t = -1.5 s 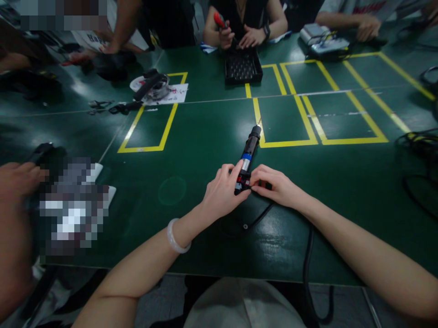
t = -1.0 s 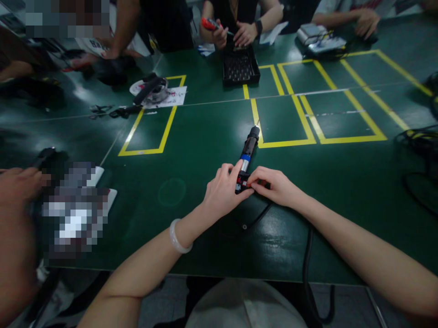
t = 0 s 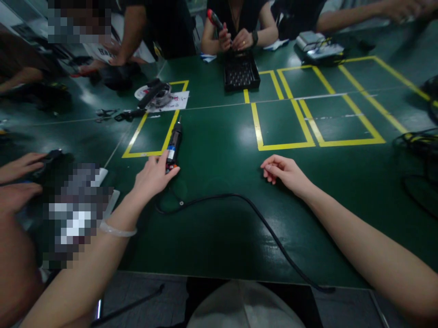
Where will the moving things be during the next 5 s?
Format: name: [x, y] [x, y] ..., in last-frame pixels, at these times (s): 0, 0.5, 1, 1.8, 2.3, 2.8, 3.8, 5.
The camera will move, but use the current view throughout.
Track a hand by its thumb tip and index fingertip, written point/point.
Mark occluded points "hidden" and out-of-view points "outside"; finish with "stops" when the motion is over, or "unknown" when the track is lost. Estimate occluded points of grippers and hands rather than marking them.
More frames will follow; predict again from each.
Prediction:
black corded electric screwdriver with blue band: [172, 149] [130, 141] [130, 140] [219, 158] [241, 160] stops
left hand: [178, 167]/[168, 152] [141, 153]/[127, 147] [142, 151]/[126, 148] [225, 176]/[217, 162] [246, 187]/[239, 163] [243, 190]/[238, 164] [243, 190]/[239, 163] [243, 185]/[236, 162]
right hand: [263, 166]/[262, 168] [262, 167]/[262, 169] [261, 168]/[260, 170] [254, 178]/[248, 176] [249, 183]/[249, 183] [250, 182]/[249, 179] [248, 185]/[248, 184] [267, 163]/[266, 167]

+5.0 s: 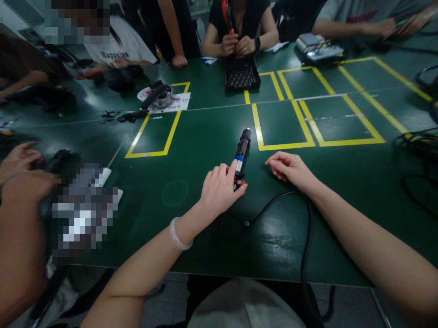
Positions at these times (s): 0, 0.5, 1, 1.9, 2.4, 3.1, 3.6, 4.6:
black corded electric screwdriver with blue band: [240, 160] [184, 154] [141, 144] [142, 143] [197, 156] [244, 160] stops
left hand: [244, 184]/[237, 161] [190, 172]/[181, 156] [150, 158]/[136, 149] [148, 150]/[139, 148] [201, 169]/[194, 156] [247, 188]/[241, 163] stops
right hand: [267, 162]/[267, 166] [266, 164]/[266, 167] [266, 164]/[266, 167] [265, 165]/[265, 168] [263, 165]/[262, 168] [247, 180]/[250, 183] [251, 176]/[255, 181] [248, 187]/[251, 182]

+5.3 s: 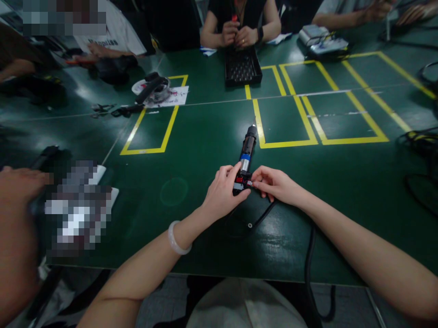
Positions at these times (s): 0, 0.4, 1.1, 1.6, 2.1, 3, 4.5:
black corded electric screwdriver with blue band: [246, 159] [247, 159] [245, 159] [210, 156] [144, 143] [129, 140] [249, 160]
left hand: [248, 191]/[241, 164] [248, 190]/[242, 164] [254, 183]/[243, 159] [215, 179]/[207, 156] [154, 156]/[140, 147] [139, 149]/[126, 147] [248, 193]/[244, 164]
right hand: [251, 186]/[253, 182] [250, 186]/[252, 180] [255, 180]/[251, 172] [270, 163]/[268, 162] [267, 166]/[265, 167] [265, 168]/[263, 170] [253, 177]/[256, 181]

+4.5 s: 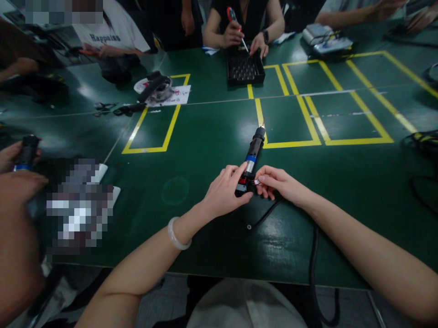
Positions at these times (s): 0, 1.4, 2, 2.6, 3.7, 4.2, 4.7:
black corded electric screwdriver with blue band: [251, 160] [247, 159] [248, 159] [247, 160] [158, 145] [129, 138] [137, 138]
left hand: [250, 193]/[246, 164] [248, 191]/[244, 163] [248, 191]/[244, 163] [254, 186]/[244, 161] [167, 161]/[155, 149] [140, 152]/[123, 145] [148, 149]/[136, 145]
right hand: [255, 177]/[258, 181] [253, 190]/[254, 183] [253, 187]/[253, 183] [259, 188]/[251, 179] [265, 172]/[263, 172] stops

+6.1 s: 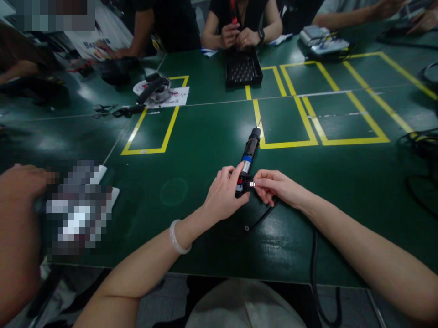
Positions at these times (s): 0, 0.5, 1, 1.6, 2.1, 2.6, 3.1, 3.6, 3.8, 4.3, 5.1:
black corded electric screwdriver with blue band: [248, 160] [244, 160] [243, 160] [244, 161] [244, 160] [243, 161] [203, 155] [142, 143] [131, 142] [128, 140] [215, 156]
left hand: [247, 192]/[244, 163] [246, 191]/[241, 163] [245, 192]/[241, 163] [245, 191]/[241, 164] [248, 191]/[241, 163] [250, 186]/[240, 161] [206, 177]/[198, 156] [151, 157]/[138, 145] [141, 154]/[127, 146] [143, 151]/[124, 145] [217, 175]/[211, 159]
right hand: [252, 181]/[258, 186] [251, 183]/[252, 181] [248, 187]/[250, 181] [247, 188]/[250, 185] [248, 187]/[250, 182] [253, 185]/[250, 177] [260, 171]/[259, 173] [258, 174]/[258, 176] stops

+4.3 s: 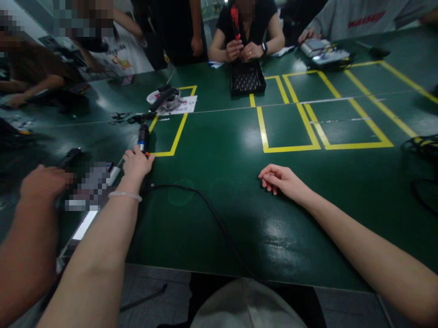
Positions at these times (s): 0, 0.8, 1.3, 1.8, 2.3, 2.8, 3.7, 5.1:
black corded electric screwdriver with blue band: [142, 144] [221, 158] [255, 166] [254, 167] [251, 165] [250, 166] [249, 166] [142, 142]
left hand: [155, 154]/[138, 148] [223, 177]/[217, 162] [254, 197]/[252, 168] [253, 198]/[248, 168] [253, 195]/[245, 167] [252, 196]/[246, 168] [254, 191]/[246, 165] [153, 152]/[138, 147]
right hand: [261, 177]/[261, 178] [261, 177]/[259, 177] [255, 186]/[257, 186] [256, 183]/[262, 188] [257, 190]/[256, 186] [254, 192]/[256, 188] [257, 184]/[257, 181] [265, 174]/[264, 176]

